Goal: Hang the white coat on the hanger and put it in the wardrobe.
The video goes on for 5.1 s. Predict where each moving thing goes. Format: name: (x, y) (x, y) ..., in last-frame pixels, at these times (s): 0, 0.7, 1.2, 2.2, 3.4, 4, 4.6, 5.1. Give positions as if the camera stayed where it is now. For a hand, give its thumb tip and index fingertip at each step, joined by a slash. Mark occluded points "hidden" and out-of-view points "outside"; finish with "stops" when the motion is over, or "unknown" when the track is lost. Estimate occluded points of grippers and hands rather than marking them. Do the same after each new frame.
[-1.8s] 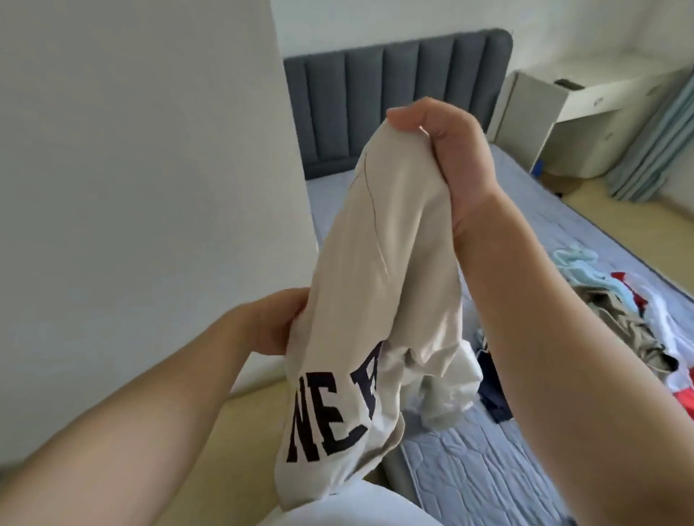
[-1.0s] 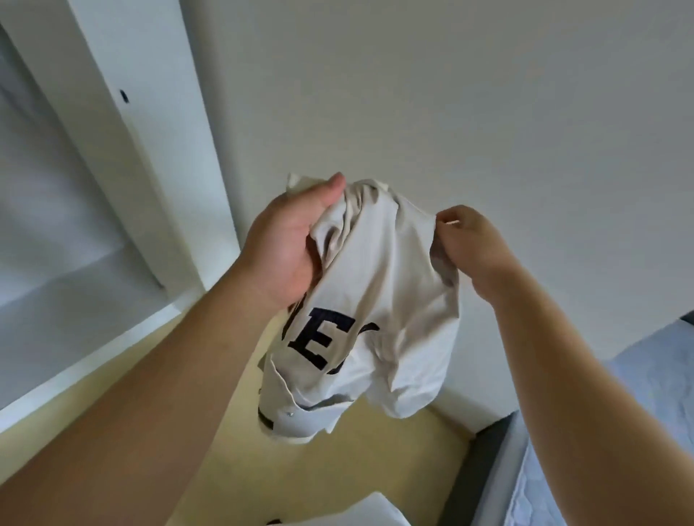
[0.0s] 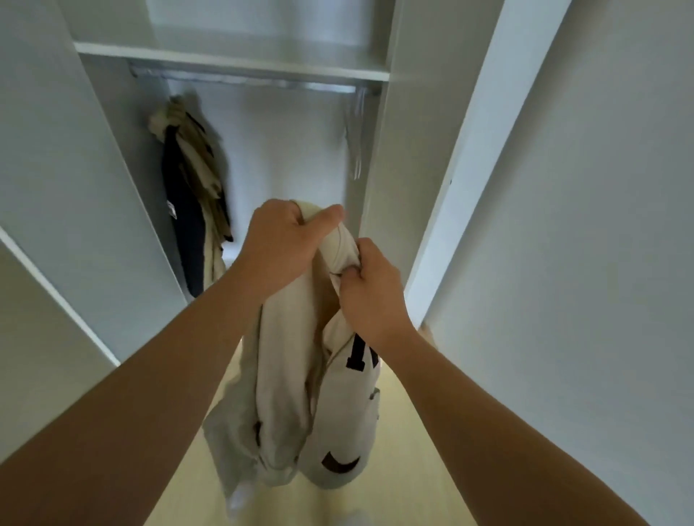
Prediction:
white RUNNER jacket: (304, 363) (264, 234) (285, 201) (284, 170) (287, 175) (278, 175) (281, 172) (280, 165)
pink wire hanger: hidden hidden hidden (348, 141) (299, 115) (282, 115) (273, 132) (277, 132)
left hand: (341, 209)/(321, 249) (244, 255)/(236, 254) (258, 168)/(260, 174) (282, 121)/(279, 125) (276, 143)/(277, 147) unknown
right hand: (345, 269)/(340, 267) (238, 107)/(260, 122) (310, 119)/(322, 115) (349, 161)/(354, 160) (339, 136)/(337, 139) (336, 135)/(331, 138) (343, 126)/(339, 132) (334, 123)/(335, 129)

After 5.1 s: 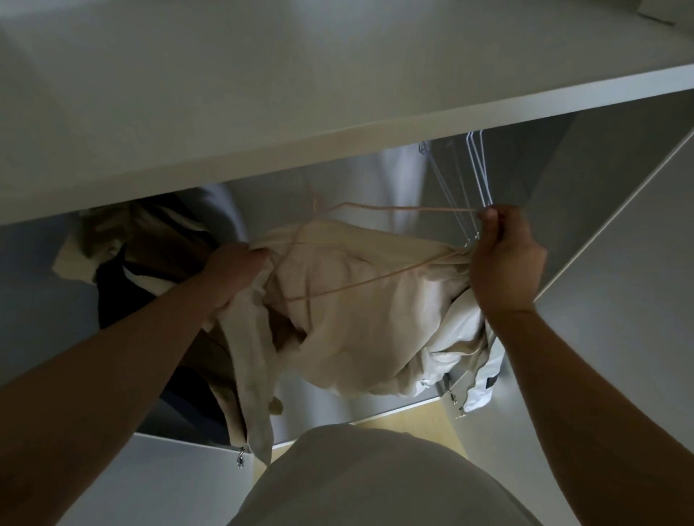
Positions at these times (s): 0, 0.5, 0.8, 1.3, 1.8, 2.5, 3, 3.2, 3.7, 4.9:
white RUNNER jacket: (363, 314) (358, 319) (341, 310) (348, 287) (357, 306) (372, 292) (351, 275) (331, 266) (327, 279) (334, 254)
pink wire hanger: (342, 244) (327, 256) (279, 261) (308, 249) (325, 208) (359, 193) (335, 173) (328, 166) (319, 174) (326, 157)
left hand: (260, 251)/(254, 260) (291, 213)/(282, 228) (231, 207)/(231, 222) (291, 201)/(274, 212) (334, 193)/(326, 207) (329, 207)/(310, 179) (293, 184)/(281, 179) (293, 176)/(291, 165) (288, 225)/(276, 195) unknown
right hand: (494, 213)/(485, 216) (420, 218)/(424, 222) (419, 285)/(425, 251) (390, 201)/(411, 208) (353, 249)/(358, 264) (417, 235)/(415, 238) (390, 206)/(388, 211) (382, 194)/(378, 196) (370, 215)/(376, 208) (352, 346)/(351, 350)

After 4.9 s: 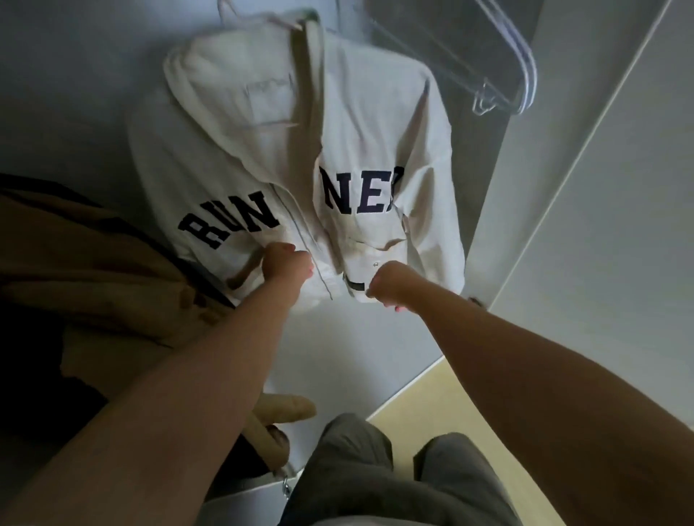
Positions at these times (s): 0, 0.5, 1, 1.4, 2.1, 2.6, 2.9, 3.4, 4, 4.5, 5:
white RUNNER jacket: (309, 184) (329, 221) (334, 239) (325, 241) (320, 233) (330, 219) (339, 225) (347, 244) (340, 247) stops
right hand: (376, 293)/(376, 297) (357, 307)/(362, 311) (387, 320)/(385, 327) (364, 341)/(368, 346) (367, 335)/(371, 338) (386, 330)/(388, 340) (383, 330)/(386, 341) (372, 332)/(374, 342) (366, 341)/(371, 348) stops

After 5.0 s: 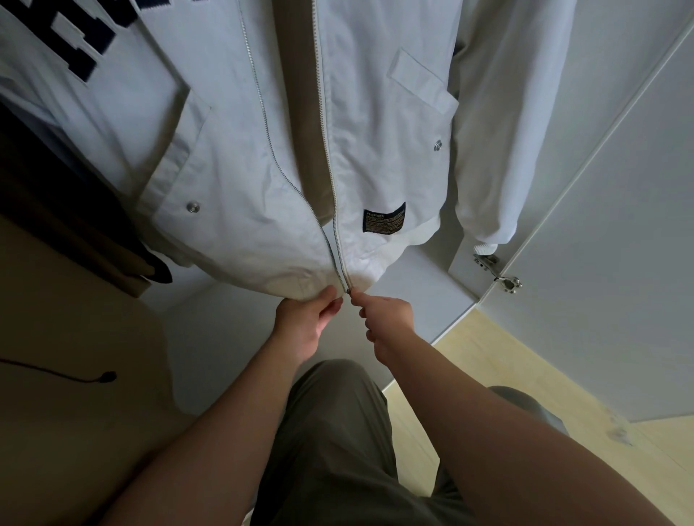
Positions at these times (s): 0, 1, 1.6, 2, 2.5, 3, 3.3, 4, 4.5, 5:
white RUNNER jacket: (309, 130) (299, 128) (303, 118) (294, 80) (281, 64) outside outside outside outside outside
left hand: (335, 291)/(331, 286) (334, 306)/(322, 308) (325, 300)/(320, 312) (326, 283)/(316, 297) (306, 238)/(307, 245) (298, 197)/(286, 195) (302, 183)/(295, 207) (288, 73)/(281, 109) (285, 68)/(269, 99) outside
right hand: (349, 289)/(355, 305) (333, 298)/(340, 305) (338, 296)/(331, 299) (323, 230)/(320, 236) (325, 233)/(324, 226) (286, 156)/(279, 161) (281, 51)/(269, 48) outside outside outside

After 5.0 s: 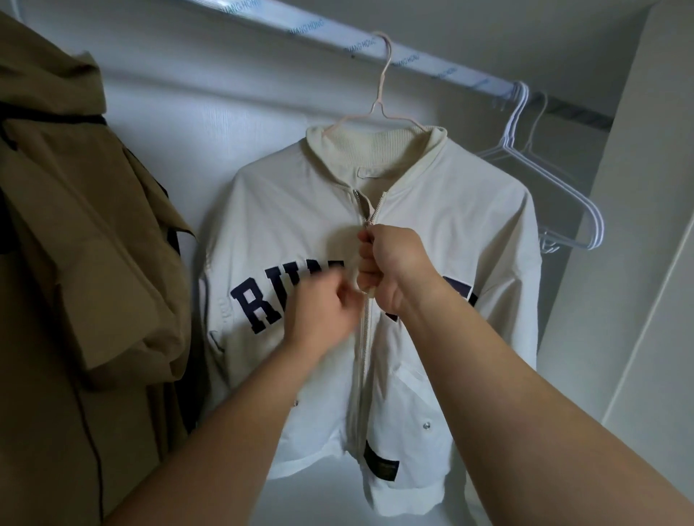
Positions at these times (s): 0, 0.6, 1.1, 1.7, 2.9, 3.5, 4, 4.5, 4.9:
white RUNNER jacket: (363, 320) (365, 318) (361, 320) (366, 323) (364, 299) (362, 303) (358, 312) (300, 335) (239, 354)
pink wire hanger: (377, 121) (377, 121) (377, 121) (377, 121) (377, 121) (376, 116) (353, 112) (251, 50) (172, 27)
left hand: (354, 288)/(348, 293) (366, 196)/(349, 201) (347, 278)/(320, 288) (357, 271)/(345, 289) (323, 132)/(319, 130) (339, 108)/(355, 112) (348, 77)/(340, 102) (253, 55)/(252, 80) (172, 30)/(182, 68)
right hand: (369, 244)/(365, 238) (366, 248)/(362, 247) (368, 245)/(360, 244) (366, 215)/(358, 208) (419, 136)/(437, 138) (437, 122)/(450, 122) (436, 163)/(435, 189) (280, 179)/(282, 114) (169, 161)/(178, 106)

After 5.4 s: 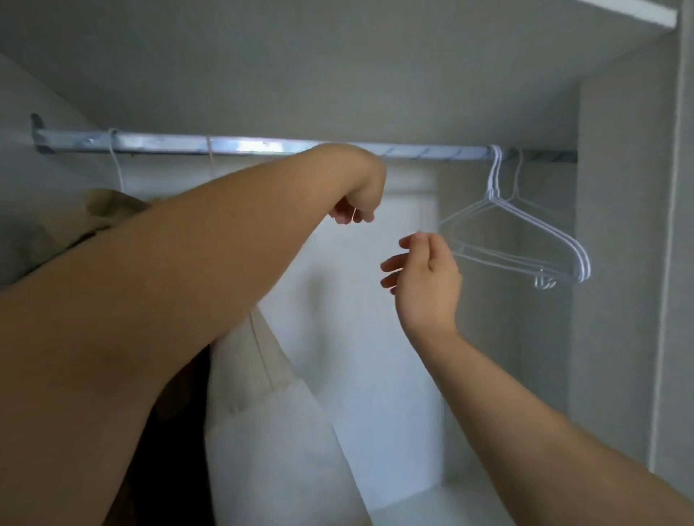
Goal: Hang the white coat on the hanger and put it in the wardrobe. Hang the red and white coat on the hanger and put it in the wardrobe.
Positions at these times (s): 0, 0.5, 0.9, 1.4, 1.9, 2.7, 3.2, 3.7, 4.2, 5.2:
white wire hanger: (499, 228) (499, 228) (507, 228) (495, 216) (488, 184) outside hidden hidden hidden hidden
left hand: (363, 215)/(351, 218) (539, 216)/(532, 236) (552, 232)/(548, 236) (545, 212)/(542, 216) (587, 201)/(580, 201) outside unknown
right hand: (419, 241)/(399, 249) (599, 302)/(584, 324) (634, 304)/(620, 323) (627, 291)/(619, 311) (621, 222)/(633, 211) unknown

